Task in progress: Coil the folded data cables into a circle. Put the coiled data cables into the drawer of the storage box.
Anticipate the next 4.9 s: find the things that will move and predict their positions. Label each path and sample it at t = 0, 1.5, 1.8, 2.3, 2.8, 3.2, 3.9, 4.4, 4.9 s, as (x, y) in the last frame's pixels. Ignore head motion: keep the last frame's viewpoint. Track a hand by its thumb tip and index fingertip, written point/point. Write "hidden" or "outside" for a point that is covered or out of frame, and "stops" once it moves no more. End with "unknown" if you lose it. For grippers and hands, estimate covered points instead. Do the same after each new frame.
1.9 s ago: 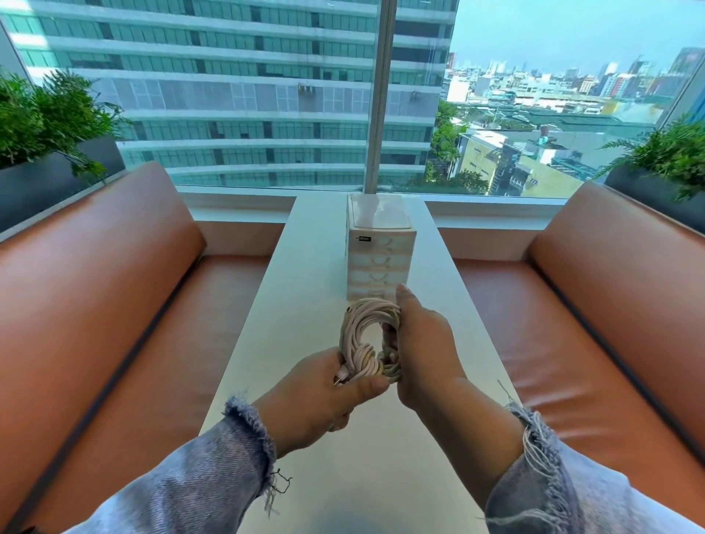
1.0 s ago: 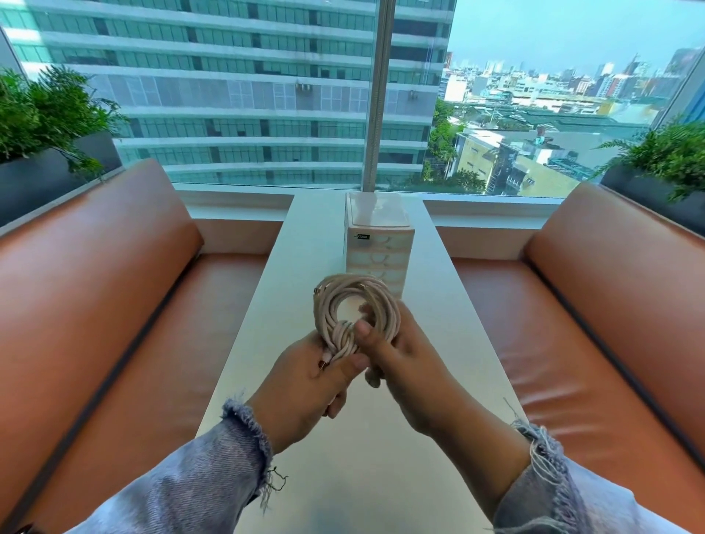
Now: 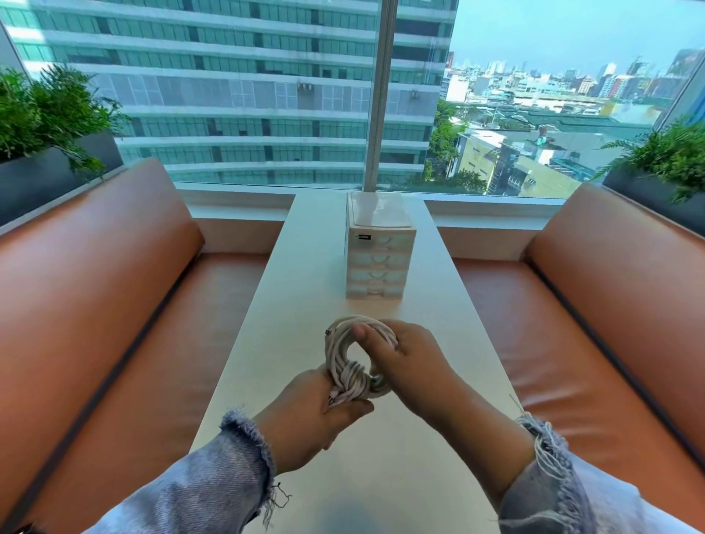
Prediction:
coiled pale pink data cables: (360, 358) (433, 333) (458, 312) (437, 325) (406, 311) (398, 288) (382, 307) (356, 299) (345, 311)
left hand: (368, 398)/(356, 398) (446, 370)/(435, 363) (470, 347)/(460, 351) (454, 358)/(447, 373) (423, 350)/(418, 349) (416, 299)/(399, 323) (381, 325)/(377, 333) (354, 310)/(355, 323) (345, 319)/(346, 331)
right hand: (349, 325)/(357, 350) (440, 262)/(447, 314) (479, 255)/(452, 292) (463, 271)/(438, 312) (404, 260)/(415, 297) (404, 239)/(408, 279) (379, 283)/(376, 299) (373, 285)/(374, 292) (377, 292)/(377, 269)

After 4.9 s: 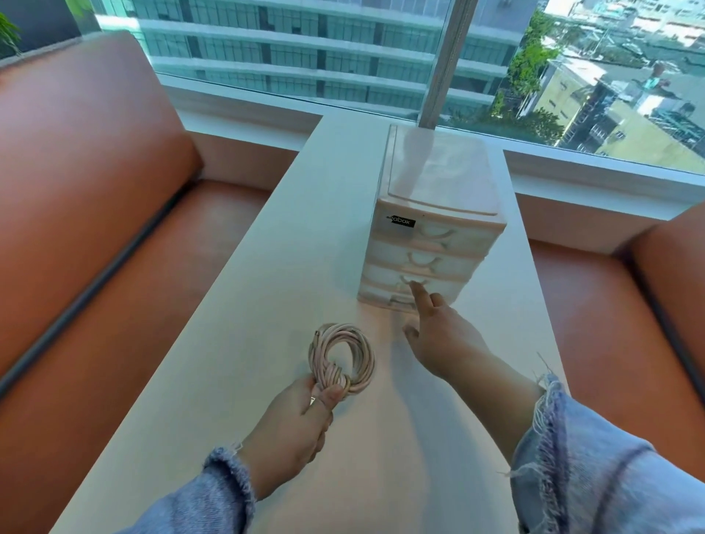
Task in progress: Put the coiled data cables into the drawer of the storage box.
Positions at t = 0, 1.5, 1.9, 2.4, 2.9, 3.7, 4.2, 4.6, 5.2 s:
coiled pale pink data cables: (342, 359) (363, 355) (368, 359) (368, 362) (418, 356) (430, 313) (433, 312) (430, 306) (428, 303)
translucent plastic drawer: (411, 285) (421, 322) (427, 333) (431, 349) (473, 342) (473, 342) (455, 350) (449, 346) (438, 342)
left hand: (336, 379)/(336, 395) (354, 379)/(351, 397) (360, 381)/(357, 401) (359, 389)/(356, 406) (403, 372)/(390, 399) (418, 306)/(399, 309) (420, 301)/(407, 305) (413, 288)/(405, 303) (406, 284)/(396, 289)
right hand: (406, 321)/(414, 277) (411, 375)/(406, 349) (410, 393)/(403, 365) (414, 399)/(401, 379) (443, 324)/(416, 346) (467, 300)/(479, 290) (457, 334)/(453, 328) (459, 338)/(455, 338) (456, 339)/(453, 344)

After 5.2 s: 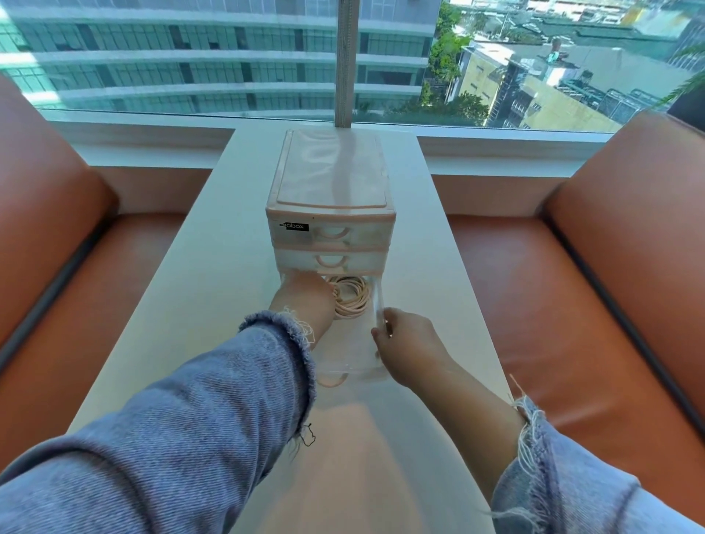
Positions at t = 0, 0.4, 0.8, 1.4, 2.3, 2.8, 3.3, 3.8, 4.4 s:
coiled pale pink data cables: (348, 296) (343, 295) (340, 287) (345, 287) (329, 293) (314, 291) (311, 287) (304, 287) (296, 290)
translucent plastic drawer: (339, 334) (328, 336) (328, 336) (328, 336) (323, 336) (323, 322) (322, 314) (320, 313) (315, 314)
left hand: (321, 283)/(316, 289) (321, 276)/(314, 283) (313, 284)/(307, 286) (318, 287)/(312, 288) (317, 213)/(304, 176) (311, 215)/(303, 176) (301, 209)/(300, 184) (301, 211)/(301, 182) (301, 209)/(302, 176)
right hand: (376, 325)/(377, 330) (364, 321)/(361, 279) (360, 332)/(321, 285) (372, 331)/(322, 285) (343, 379)/(318, 289) (354, 353)/(321, 276) (335, 349)/(319, 273) (319, 338)/(308, 269) (317, 334)/(290, 262)

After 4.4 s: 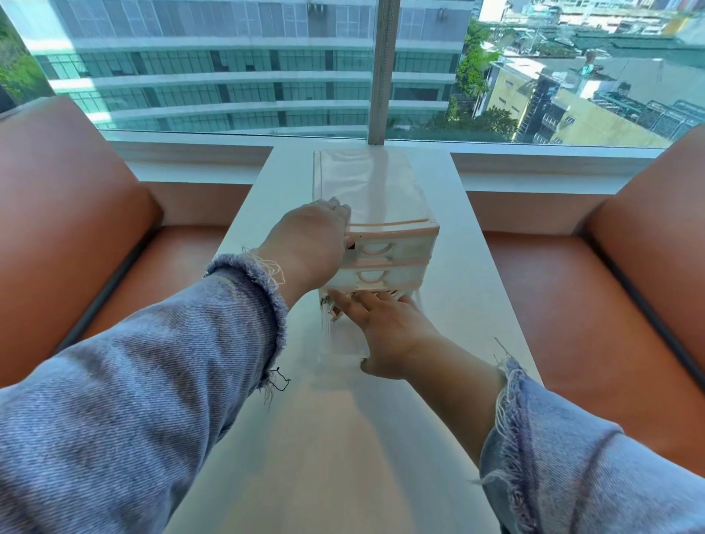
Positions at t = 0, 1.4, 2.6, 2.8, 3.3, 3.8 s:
translucent plastic drawer: (356, 334) (364, 318) (371, 307) stops
right hand: (355, 353)/(332, 280) (362, 323)/(348, 304) (388, 310)/(410, 267) (389, 299)/(412, 267) (399, 291)/(415, 271) (400, 294)/(417, 270)

